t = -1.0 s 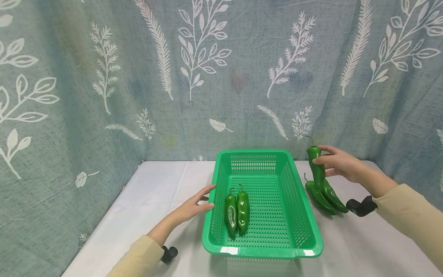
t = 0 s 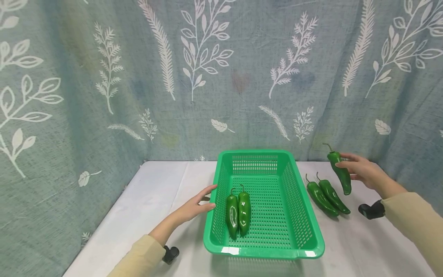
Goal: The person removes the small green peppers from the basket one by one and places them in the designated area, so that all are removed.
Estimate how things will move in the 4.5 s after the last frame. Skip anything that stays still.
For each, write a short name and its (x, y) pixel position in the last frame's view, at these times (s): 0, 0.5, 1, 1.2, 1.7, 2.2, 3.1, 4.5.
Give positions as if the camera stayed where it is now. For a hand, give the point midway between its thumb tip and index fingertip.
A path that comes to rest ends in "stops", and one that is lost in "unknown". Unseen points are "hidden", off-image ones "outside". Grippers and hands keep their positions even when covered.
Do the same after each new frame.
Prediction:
green pepper: (341, 172) (346, 182) (342, 190) stops
right hand: (329, 158) (334, 171) (330, 178) (330, 181) (330, 184) (332, 180) (316, 155) (252, 166)

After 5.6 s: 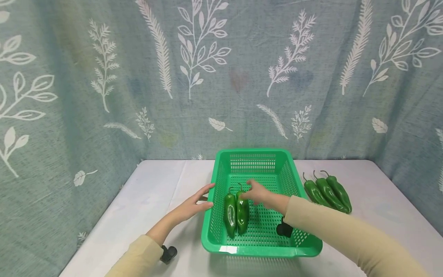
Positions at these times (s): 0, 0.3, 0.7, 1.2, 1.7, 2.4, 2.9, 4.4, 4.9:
green pepper: (242, 212) (242, 212) (243, 212) (243, 212) (245, 211) (244, 202) (244, 192) (279, 159) (304, 162)
right hand: (235, 190) (234, 196) (233, 199) (232, 199) (234, 198) (233, 188) (234, 179) (272, 146) (294, 149)

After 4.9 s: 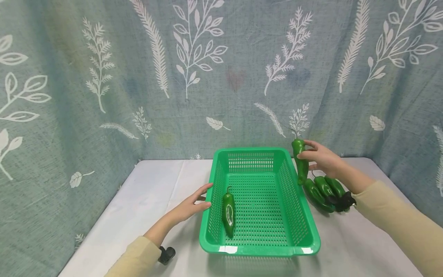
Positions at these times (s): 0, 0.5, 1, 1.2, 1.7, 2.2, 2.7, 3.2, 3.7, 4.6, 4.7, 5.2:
green pepper: (302, 161) (324, 162) (309, 172) (309, 172) (309, 172) (309, 172) (306, 173) (304, 173) (305, 171) (324, 165) (326, 166) (341, 173)
right hand: (292, 147) (313, 149) (330, 154) (330, 161) (322, 162) (311, 161) (301, 162) (296, 165) (297, 163) (315, 158) (317, 159) (331, 165)

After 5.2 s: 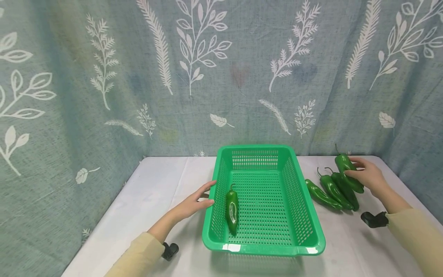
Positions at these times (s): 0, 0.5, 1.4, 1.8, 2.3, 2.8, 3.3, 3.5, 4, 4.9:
green pepper: (348, 172) (359, 181) (362, 193) (363, 195) (363, 196) (362, 195) (357, 194) stops
right hand: (338, 164) (349, 173) (353, 185) (353, 186) (352, 188) (353, 187) (353, 172) (348, 163) (324, 147) (265, 155)

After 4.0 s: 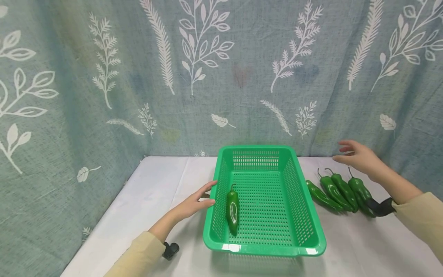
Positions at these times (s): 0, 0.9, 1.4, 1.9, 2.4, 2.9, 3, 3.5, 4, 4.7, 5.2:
green pepper: (233, 211) (233, 211) (233, 211) (233, 211) (233, 211) (233, 211) (233, 211) (232, 212) (231, 215) (241, 202) (248, 193)
right hand: (325, 148) (266, 156) (241, 168) (235, 177) (228, 188) (225, 193) (225, 194) (222, 198) (219, 201) (229, 186) (236, 178)

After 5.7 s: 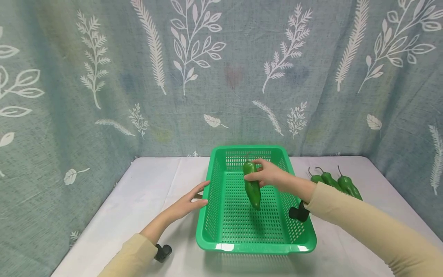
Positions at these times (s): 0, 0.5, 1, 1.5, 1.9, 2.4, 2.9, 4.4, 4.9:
green pepper: (252, 185) (264, 173) (282, 163) (298, 156) (310, 154) (322, 155) (335, 157) (364, 178) hidden
right hand: (241, 169) (253, 156) (270, 147) (286, 141) (297, 139) (308, 139) (321, 143) (353, 161) unknown

